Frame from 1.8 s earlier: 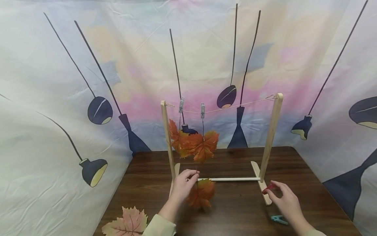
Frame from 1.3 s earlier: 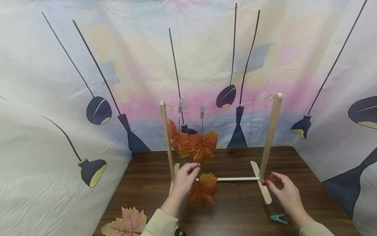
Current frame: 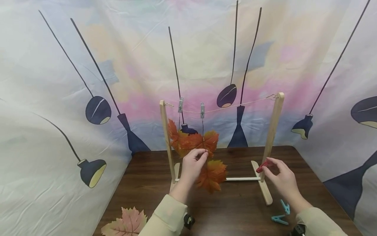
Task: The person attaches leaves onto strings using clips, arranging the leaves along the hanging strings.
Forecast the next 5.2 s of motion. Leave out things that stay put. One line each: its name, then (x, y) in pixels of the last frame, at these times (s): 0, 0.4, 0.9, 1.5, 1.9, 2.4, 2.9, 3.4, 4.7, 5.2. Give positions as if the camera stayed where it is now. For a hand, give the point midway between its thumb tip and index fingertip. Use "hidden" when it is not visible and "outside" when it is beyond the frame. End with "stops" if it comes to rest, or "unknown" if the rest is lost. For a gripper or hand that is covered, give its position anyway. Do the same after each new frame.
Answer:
orange maple leaf: (212, 175) (216, 173) (216, 169) (221, 164) (225, 161) (225, 159) (229, 154) (228, 148) (227, 144) (227, 143)
red clothespin: (263, 167) (261, 162) (259, 156) (263, 139) (263, 130) (259, 117) (249, 105) (240, 99) (227, 101) (226, 105)
left hand: (203, 152) (206, 148) (207, 145) (212, 140) (216, 134) (216, 133) (219, 126) (219, 120) (220, 116) (221, 117)
right hand: (262, 164) (260, 159) (259, 153) (262, 135) (263, 125) (258, 111) (247, 98) (239, 91) (223, 92) (220, 97)

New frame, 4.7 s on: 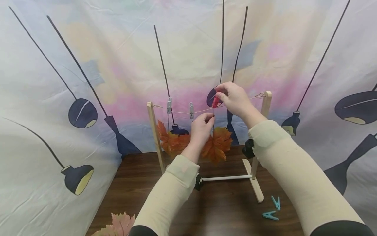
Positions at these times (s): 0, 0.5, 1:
right hand: (212, 92) (209, 97) (208, 100)

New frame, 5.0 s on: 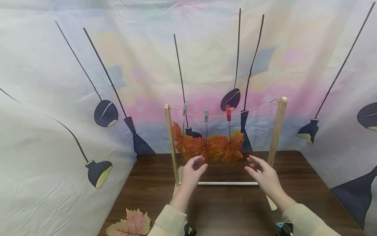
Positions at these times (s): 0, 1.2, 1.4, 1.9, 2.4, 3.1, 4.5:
left hand: (200, 161) (184, 177) (183, 180) (178, 187) (174, 196) (170, 206) (151, 226)
right hand: (243, 162) (252, 178) (254, 181) (258, 189) (263, 199) (267, 212) (271, 214)

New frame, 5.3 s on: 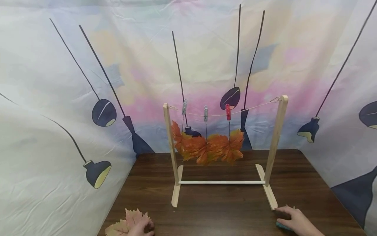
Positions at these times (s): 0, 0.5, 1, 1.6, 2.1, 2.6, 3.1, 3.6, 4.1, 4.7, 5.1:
orange maple leaf with pale back: (127, 223) (131, 222) (132, 222) (134, 223) (134, 223) (135, 222) (135, 222) (134, 222) stops
teal clothespin: (282, 226) (282, 226) (283, 225) (283, 225) (284, 225) (284, 225) (285, 215) (285, 212) stops
left hand: (148, 233) (153, 224) (158, 226) (157, 229) (157, 224) (160, 221) (160, 221) (159, 221) (158, 220) stops
right hand: (272, 216) (270, 217) (271, 218) (280, 221) (281, 224) (282, 226) (282, 218) (282, 216) stops

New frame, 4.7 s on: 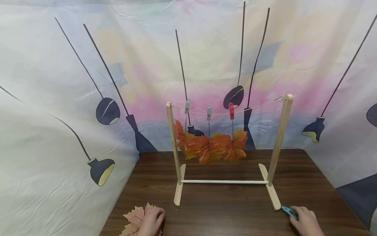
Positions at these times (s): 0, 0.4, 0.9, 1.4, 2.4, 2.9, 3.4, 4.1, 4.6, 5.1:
orange maple leaf with pale back: (135, 220) (135, 220) (136, 221) (137, 220) (136, 221) (137, 221) (137, 221) (136, 222) (138, 220) (144, 216)
teal clothespin: (289, 211) (289, 210) (293, 214) (290, 213) (285, 209) (287, 213) (289, 213) (288, 211) (287, 205) (287, 196)
left hand: (159, 216) (159, 216) (160, 214) (160, 212) (159, 210) (159, 210) (159, 210) (158, 209) (158, 207) (161, 200)
right hand: (287, 214) (286, 214) (291, 218) (288, 216) (284, 213) (287, 216) (288, 218) (287, 216) (287, 209) (287, 200)

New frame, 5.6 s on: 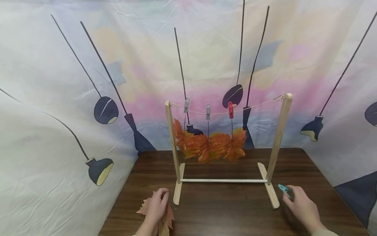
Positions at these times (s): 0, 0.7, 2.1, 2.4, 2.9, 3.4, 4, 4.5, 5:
orange maple leaf with pale back: (154, 215) (164, 209) (188, 201) (193, 199) (203, 198) (211, 193) (220, 180) (227, 169) (236, 164)
teal clothespin: (285, 189) (283, 186) (279, 177) (278, 174) (275, 171) (268, 162) (268, 153) (271, 146) (272, 142)
left hand: (163, 194) (169, 186) (191, 173) (195, 171) (203, 169) (210, 165) (222, 160) (230, 152) (240, 144)
right hand: (283, 193) (281, 189) (272, 177) (270, 174) (271, 172) (264, 161) (264, 152) (264, 144) (266, 141)

